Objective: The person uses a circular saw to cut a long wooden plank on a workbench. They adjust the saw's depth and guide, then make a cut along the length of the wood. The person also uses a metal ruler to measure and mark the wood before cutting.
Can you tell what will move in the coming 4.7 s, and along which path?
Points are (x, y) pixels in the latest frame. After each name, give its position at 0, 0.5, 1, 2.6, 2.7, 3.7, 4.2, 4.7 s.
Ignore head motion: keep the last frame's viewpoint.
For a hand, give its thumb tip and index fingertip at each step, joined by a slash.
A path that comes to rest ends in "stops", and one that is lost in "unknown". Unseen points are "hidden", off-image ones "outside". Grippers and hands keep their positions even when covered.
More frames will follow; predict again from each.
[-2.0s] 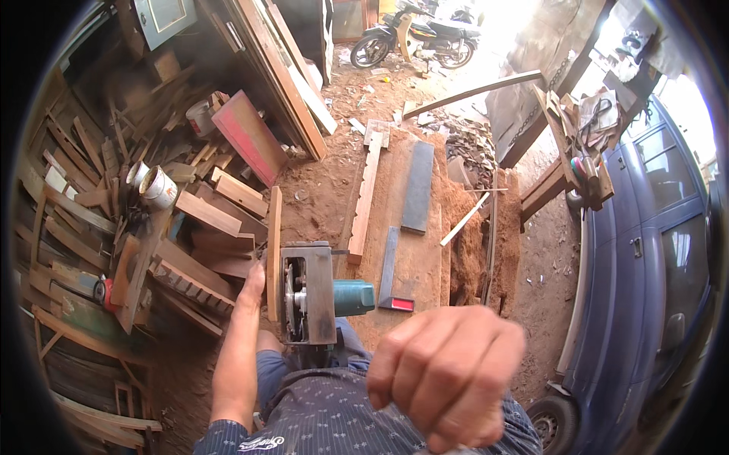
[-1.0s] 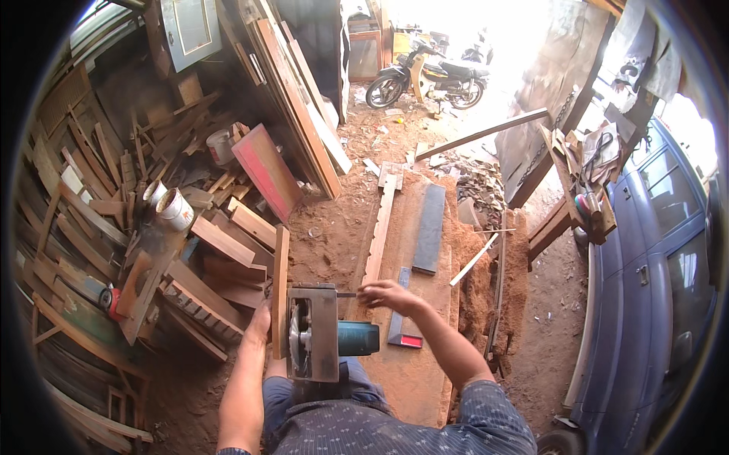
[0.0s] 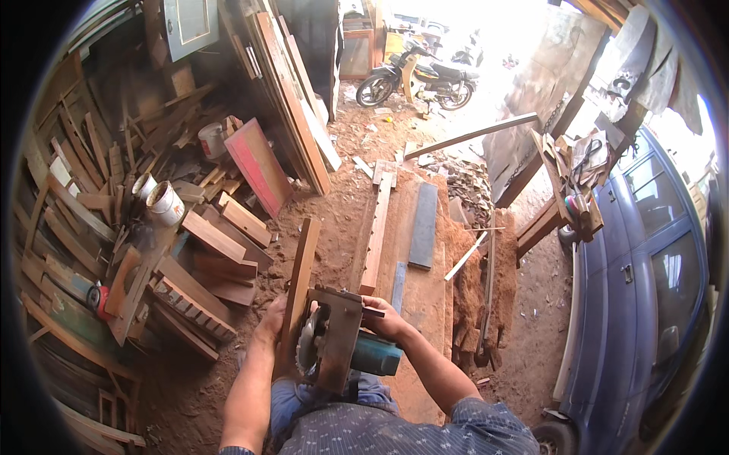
teal circular saw with wooden guide fence: (336, 344) (345, 336) (348, 334) (351, 335) stops
left hand: (299, 301)/(307, 300) (308, 281)/(321, 285) stops
right hand: (357, 311)/(347, 307) (374, 304)/(363, 290) (378, 302)/(376, 296) (400, 305)/(371, 297) (400, 305)/(372, 296) (379, 305)/(367, 297) (395, 321)/(410, 311) (399, 334)/(402, 328)

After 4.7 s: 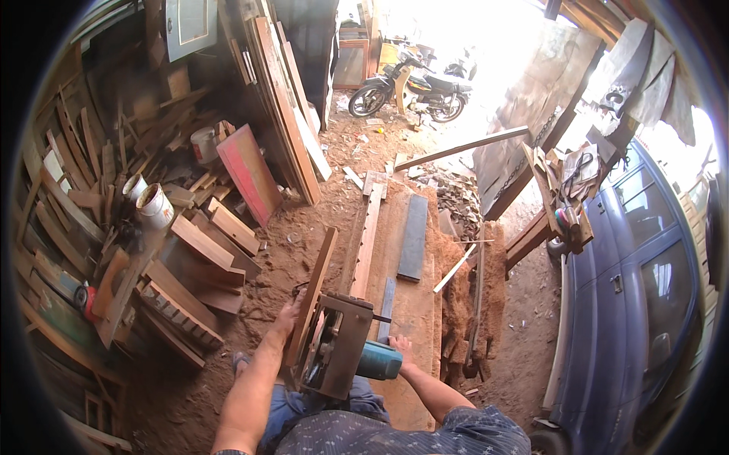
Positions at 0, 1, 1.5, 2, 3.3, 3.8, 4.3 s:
metal try square with red handle: (385, 314) (440, 286) (400, 312) (422, 312) (396, 308) stops
right hand: (389, 346)/(392, 340) (451, 305)/(445, 311) (421, 325)/(422, 328) (423, 322)/(420, 332) (371, 317)/(361, 305) (371, 305)/(360, 310) (366, 307)/(353, 313)

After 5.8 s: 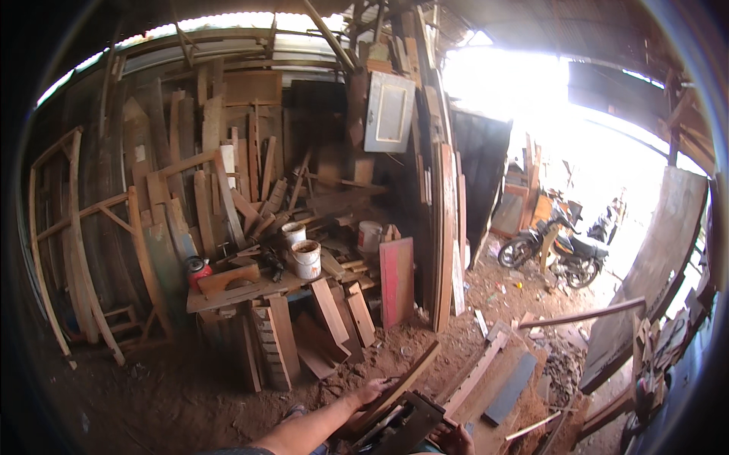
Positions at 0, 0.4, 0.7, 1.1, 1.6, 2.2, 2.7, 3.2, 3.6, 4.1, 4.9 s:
teal circular saw with wooden guide fence: (408, 428) (398, 437) (403, 439) (407, 439) stops
metal try square with red handle: (471, 429) (471, 429) (471, 429) (471, 429) (471, 429) (459, 453) (474, 426) (461, 430) (449, 433) (449, 434) (480, 425)
left hand: (393, 381)/(402, 384) (389, 382)/(395, 384) (396, 382)/(403, 387) (407, 387)/(414, 394) (410, 387)/(418, 393) (394, 382)/(405, 393) (401, 381)/(410, 394) (412, 383)/(419, 397) stops
right hand: (459, 425)/(441, 417) (456, 431)/(436, 422) (456, 431)/(441, 424) (461, 431)/(445, 423) (465, 432)/(456, 431) outside (480, 451)/(480, 448) (484, 445)/(485, 452) (471, 446)/(475, 453) (471, 445)/(475, 451) (485, 443)/(482, 452)

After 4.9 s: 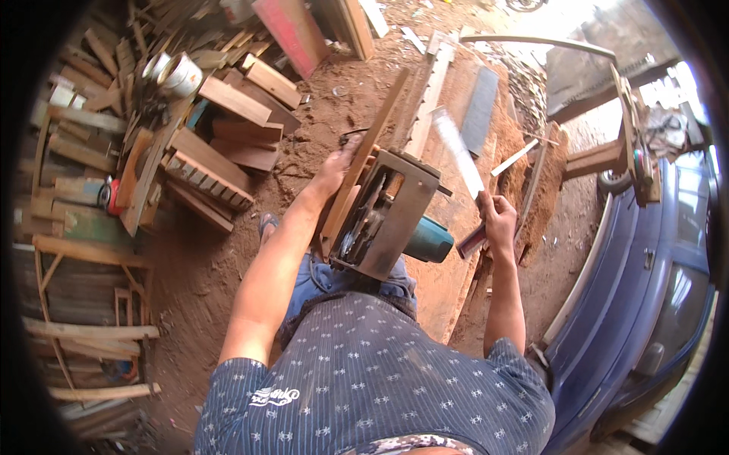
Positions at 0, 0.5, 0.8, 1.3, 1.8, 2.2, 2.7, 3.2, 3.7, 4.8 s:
metal try square with red handle: (467, 168) (433, 183) (433, 164) stops
left hand: (355, 135)/(374, 154) (361, 165)/(366, 156) (367, 173)/(368, 156) (366, 162)/(372, 154) (362, 144)/(374, 150) (359, 140)/(375, 153) (357, 137)/(377, 152) (363, 136)/(385, 152) (369, 136)/(388, 149) (342, 146)/(358, 150)
right hand: (482, 194)/(481, 205) (437, 189)/(437, 189) (435, 174)/(414, 171) (437, 182)/(419, 175) (427, 188)/(417, 172) (420, 187)/(419, 181) (442, 182)/(419, 170) (461, 182)/(439, 176) (455, 196)/(447, 188) (425, 170)/(404, 173)

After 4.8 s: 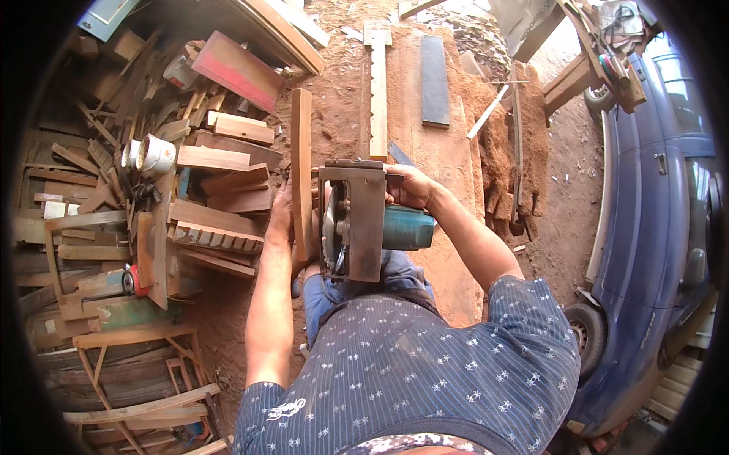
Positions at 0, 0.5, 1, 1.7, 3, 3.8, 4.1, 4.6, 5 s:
metal try square with red handle: (400, 156) (400, 156) (400, 156) (400, 156) (400, 156) (420, 178) (438, 170) (433, 148) (409, 175)
left hand: (295, 175)/(314, 172) (292, 178)/(308, 178) (294, 177)/(311, 178) (292, 176)/(310, 176) (310, 160)/(327, 169) (305, 168)/(323, 169) (307, 165)/(327, 168) (311, 159)/(331, 157) (313, 159)/(330, 153)
right hand: (383, 165)/(367, 174) (375, 171)/(362, 177) (373, 179)/(366, 165) (379, 169)/(359, 174) (418, 175)/(412, 173) (432, 201)/(441, 190) (444, 200)/(447, 192) (466, 168)/(467, 169) (442, 186)/(451, 186)

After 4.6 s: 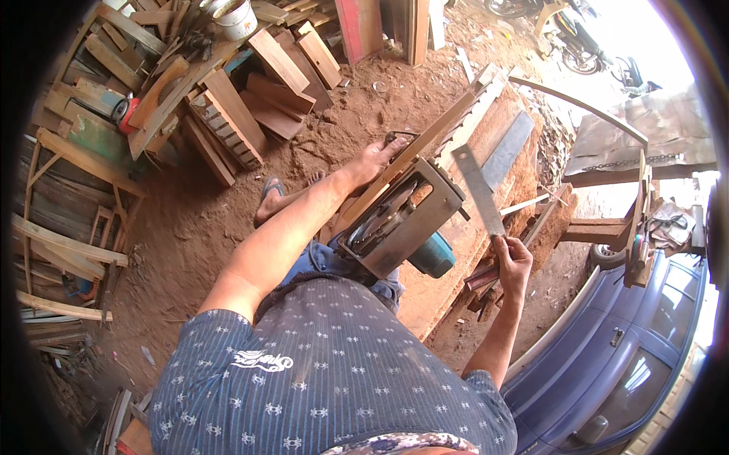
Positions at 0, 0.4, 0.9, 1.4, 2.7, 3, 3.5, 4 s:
metal try square with red handle: (485, 205) (453, 211) (450, 212) (448, 216) (420, 27) (371, 29) (358, 41) (354, 42)
right hand: (500, 239)/(498, 240) (476, 239)/(479, 243) (471, 240)/(475, 245) (470, 240)/(472, 243) (423, 83)/(433, 47) (405, 69)/(404, 55) (394, 94)/(393, 72) (385, 92)/(384, 77)

